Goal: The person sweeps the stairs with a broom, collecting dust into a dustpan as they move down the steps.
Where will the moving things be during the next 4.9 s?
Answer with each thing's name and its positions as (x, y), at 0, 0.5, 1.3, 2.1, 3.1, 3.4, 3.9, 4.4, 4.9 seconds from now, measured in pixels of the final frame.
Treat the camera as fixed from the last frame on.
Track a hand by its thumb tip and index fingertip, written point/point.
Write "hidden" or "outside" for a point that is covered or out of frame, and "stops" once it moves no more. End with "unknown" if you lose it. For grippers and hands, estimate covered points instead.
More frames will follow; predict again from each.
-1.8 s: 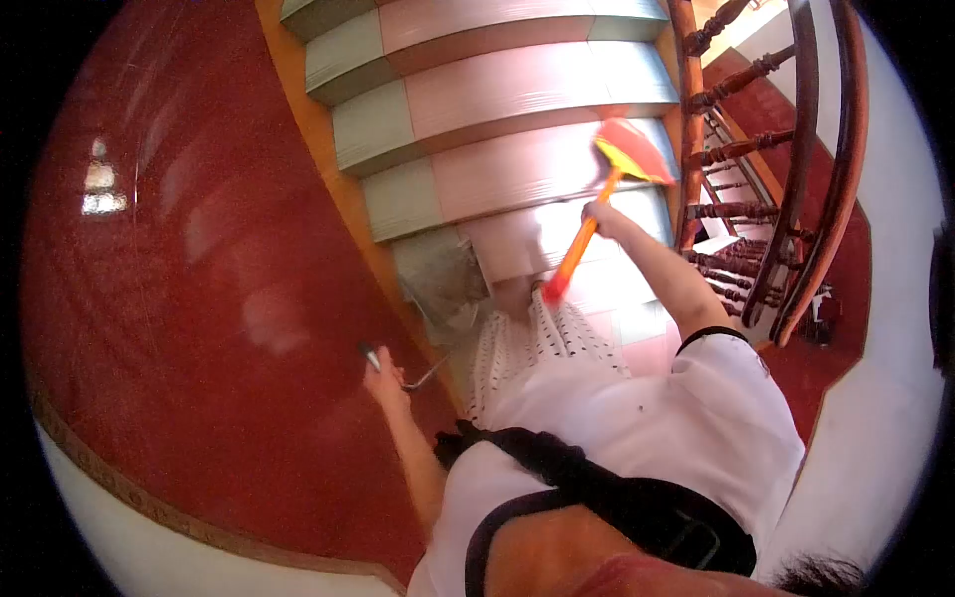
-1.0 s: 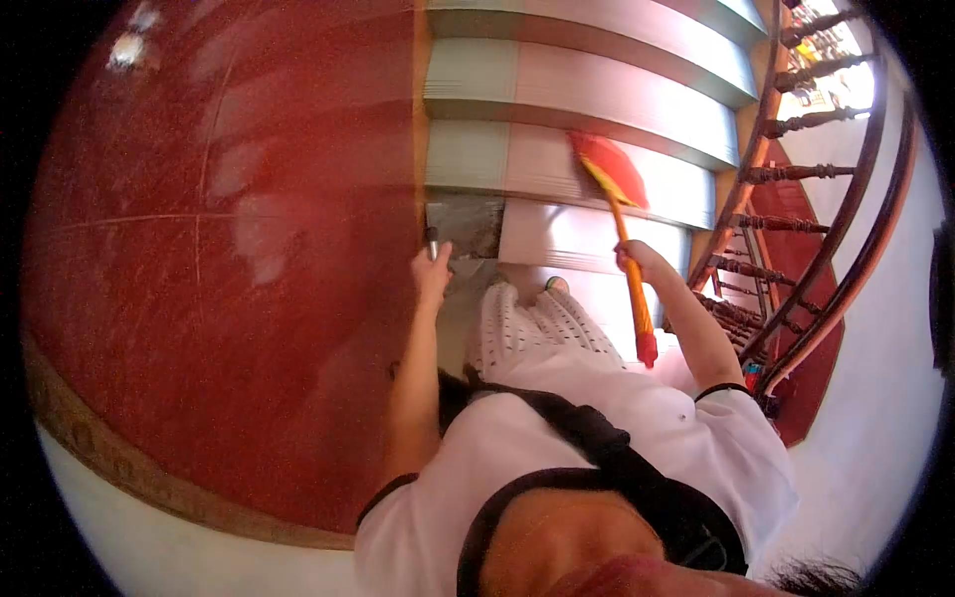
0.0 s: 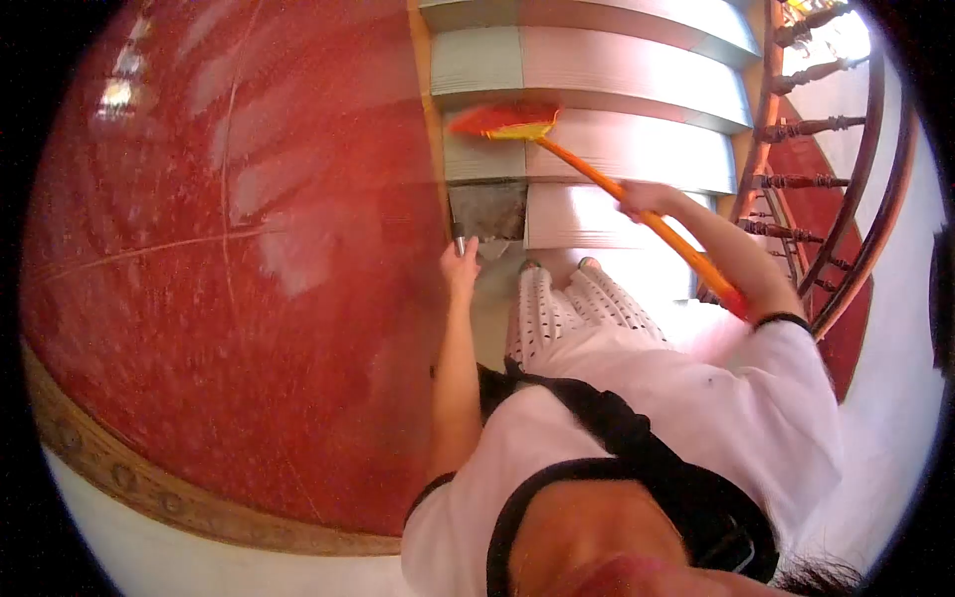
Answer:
orange-handled broom with red bristles: (597, 178) (606, 174) (589, 198) (616, 241) (567, 224) (542, 159) (539, 135) (548, 160) (600, 183)
left hand: (475, 238)/(472, 249) (480, 238)/(476, 249) (483, 245)/(481, 252) (449, 204)/(435, 197) (587, 237)/(582, 237) (557, 159)/(558, 159) (565, 131)/(568, 136) (565, 155)/(567, 160) (603, 184)/(614, 196)
right hand: (619, 210)/(626, 213) (627, 211)/(627, 208) (592, 234)/(592, 225) (667, 344)/(670, 326) (703, 337)/(702, 325) (707, 194)/(691, 173) (735, 165)/(709, 141) (711, 207)/(701, 190) (757, 299)/(744, 264)

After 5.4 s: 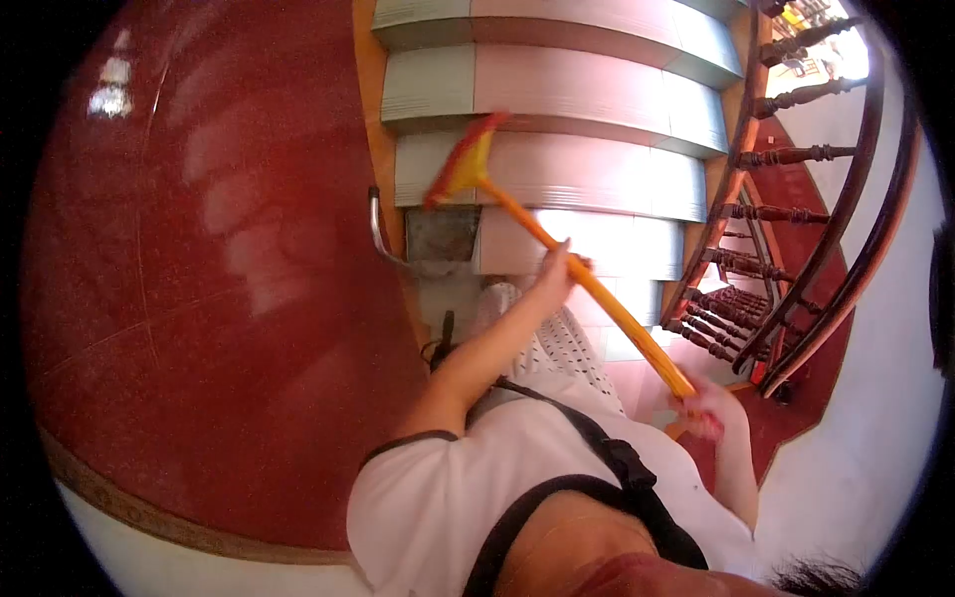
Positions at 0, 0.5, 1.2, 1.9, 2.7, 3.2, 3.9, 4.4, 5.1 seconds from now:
orange-handled broom with red bristles: (546, 240) (590, 257) (654, 300) (648, 330) (676, 288) (676, 305) (582, 338) (590, 335) (596, 332)
left hand: (567, 241)/(572, 250) (620, 275)/(611, 277) (661, 338)/(658, 337) (651, 367)/(650, 366) (673, 299)/(667, 298) (630, 392)/(614, 386) (510, 442)/(508, 436) (506, 452)/(502, 449) (690, 498)/(684, 493)
right hand: (683, 400)/(661, 366) (673, 420)/(661, 389) (656, 445)/(657, 425) (635, 480)/(644, 457) (705, 401)/(697, 391) (664, 364)/(672, 357) (588, 388)/(594, 383) (598, 383)/(603, 374) (593, 385)/(596, 374)

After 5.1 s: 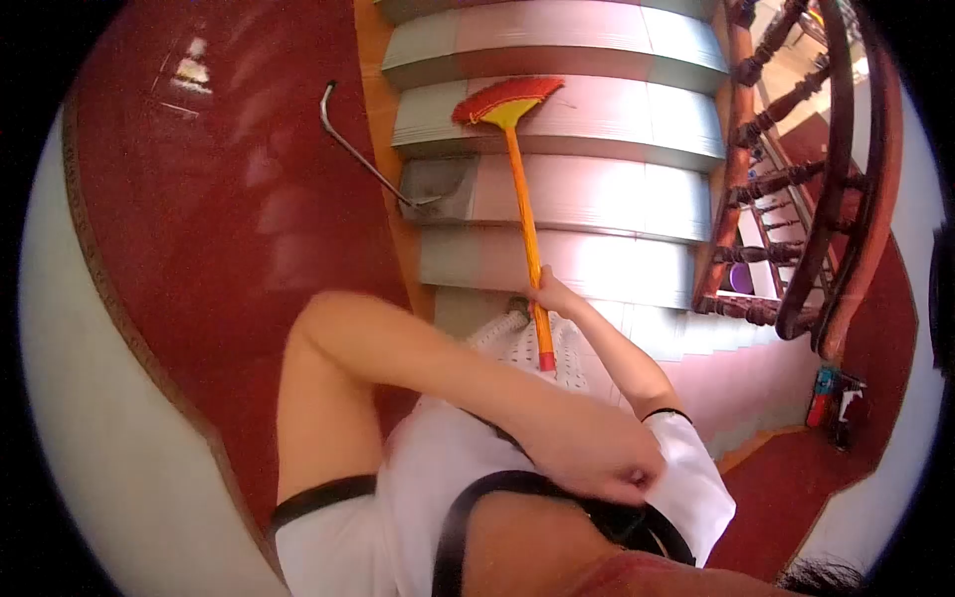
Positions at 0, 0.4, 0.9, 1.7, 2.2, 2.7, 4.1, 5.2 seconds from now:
orange-handled broom with red bristles: (524, 201) (524, 194) (521, 193) (547, 207) (419, 178) (504, 198) (555, 312) (444, 219)
long-handled metal dustpan: (437, 190) (437, 190) (437, 190) (437, 190) (437, 190) (437, 190) (444, 193) (456, 334)
left hand: (635, 495)/(624, 478) (670, 498)/(616, 463) (774, 429)/(743, 429) (509, 309)/(514, 316) (434, 155)/(437, 164) (523, 237)/(522, 234) (342, 120)/(342, 129) (385, 378)/(387, 389)
right hand: (522, 288)/(533, 278) (521, 286)/(530, 279) (524, 294)/(534, 284) (586, 297)/(588, 294) (436, 245)/(438, 244) (489, 397)/(504, 368) (547, 396)/(555, 391) (457, 233)/(463, 228)

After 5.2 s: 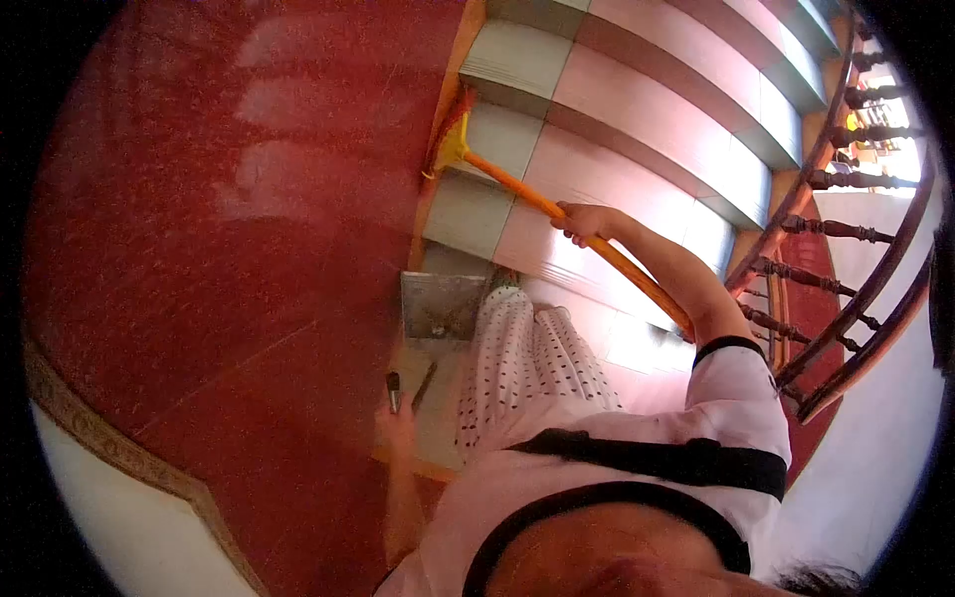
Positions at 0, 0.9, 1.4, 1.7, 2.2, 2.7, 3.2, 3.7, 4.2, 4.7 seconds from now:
orange-handled broom with red bristles: (537, 200) (545, 198) (557, 169) (559, 177) (550, 173) (559, 181) (639, 237) (672, 286) (685, 312) (698, 311)
long-handled metal dustpan: (442, 309) (451, 275) (443, 286) (438, 288) (444, 275) (446, 269) (468, 257) (490, 258) (506, 245) (525, 239)
left hand: (405, 393)/(405, 405) (411, 382)/(409, 398) (410, 387)/(411, 407) (410, 389)/(413, 408) (414, 381)/(415, 393) (422, 365)/(419, 387) (433, 353)/(428, 371) (454, 333)/(449, 346) (463, 312)/(453, 327) (467, 297)/(454, 316)
right hand: (557, 227)/(554, 219) (588, 223)/(591, 209) (596, 190)/(613, 189) (623, 208)/(636, 209) (597, 197)/(612, 200) (600, 208)/(616, 207) (685, 305)/(692, 310) (691, 336)/(697, 348) (678, 322)/(669, 344) (686, 326)/(677, 339)

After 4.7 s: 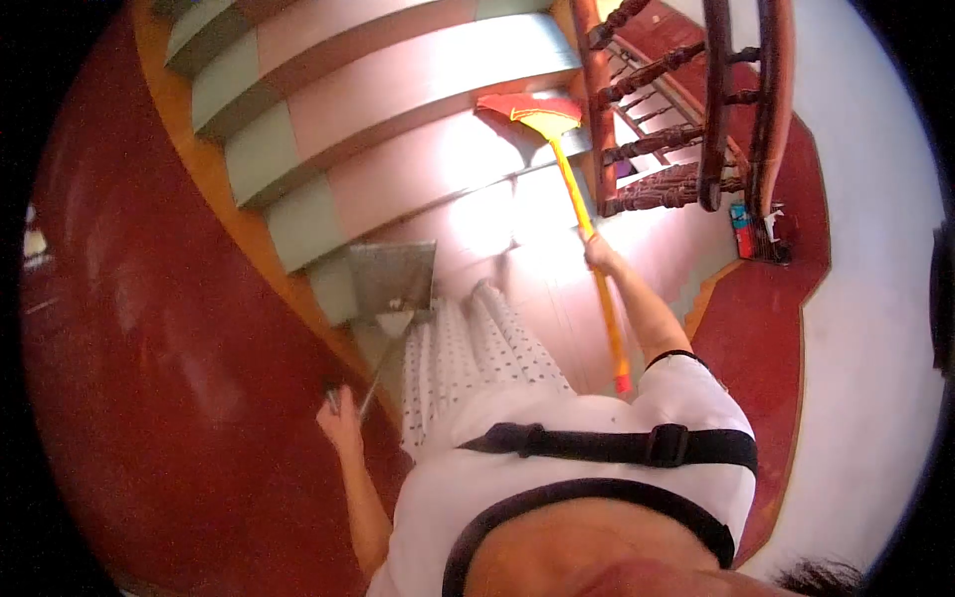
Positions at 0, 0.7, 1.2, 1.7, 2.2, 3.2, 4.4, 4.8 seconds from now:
orange-handled broom with red bristles: (579, 206) (524, 200) (357, 240) (345, 217) (380, 239) (420, 265) (335, 328) (362, 309)
long-handled metal dustpan: (394, 279) (384, 306) (377, 332) (367, 339) (371, 336) (414, 358) (406, 394) (406, 394)
left hand: (344, 390)/(349, 407) (379, 417)/(383, 431) (379, 421)/(385, 432) (375, 432)/(385, 446) (386, 431)/(398, 440) (407, 410)/(405, 420) (389, 318)/(388, 318) (378, 276)/(382, 284)
right hand: (577, 229)/(582, 244) (524, 228)/(532, 237) (404, 251)/(396, 239) (386, 214)/(382, 195) (421, 252)/(423, 240) (475, 313)/(475, 299) (572, 412)/(559, 388) (586, 409)/(576, 392)

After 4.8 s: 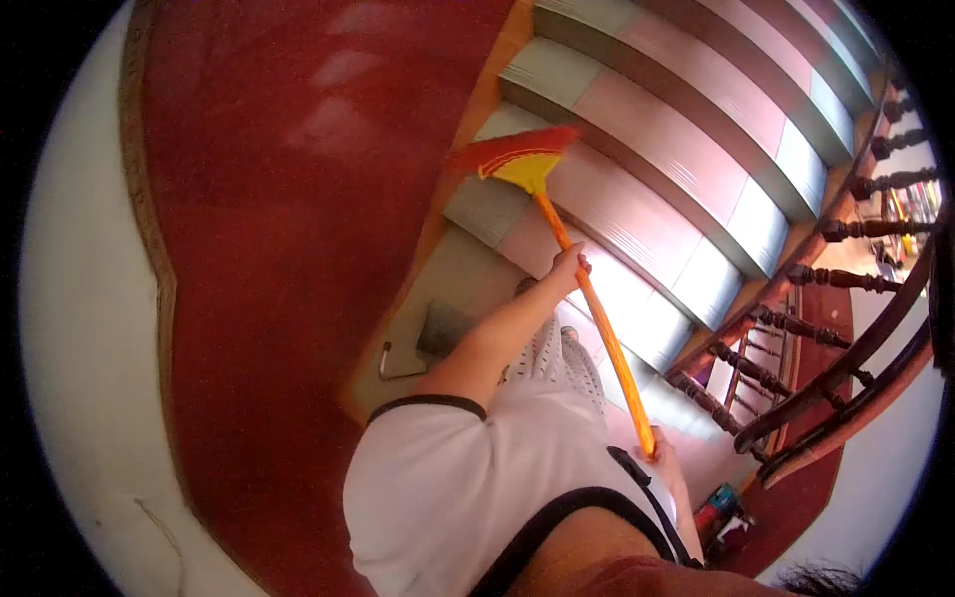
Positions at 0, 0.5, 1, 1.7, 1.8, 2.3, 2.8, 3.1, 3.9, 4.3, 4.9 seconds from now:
orange-handled broom with red bristles: (567, 249) (571, 150) (577, 151) (606, 322) (580, 281) (606, 267) (618, 306) (559, 266) (524, 181) (528, 178) (526, 194)
left hand: (581, 243)/(578, 251) (564, 148)/(570, 152) (576, 153)/(580, 158) (627, 364)/(623, 370) (595, 318)/(596, 324) (605, 266)/(601, 271) (607, 333)/(607, 330) (565, 297)/(561, 296) (526, 179)/(526, 184) (532, 175)/(532, 180) (531, 205)/(529, 210)
right hand: (638, 449)/(643, 432) (713, 205)/(709, 189) (694, 229)/(692, 217) (623, 470)/(632, 467) (621, 448)/(629, 441) (602, 354)/(602, 348) (558, 411)/(560, 402) (570, 407)/(571, 397) (573, 234)/(570, 230) (580, 223)/(575, 223) (550, 253)/(549, 254)

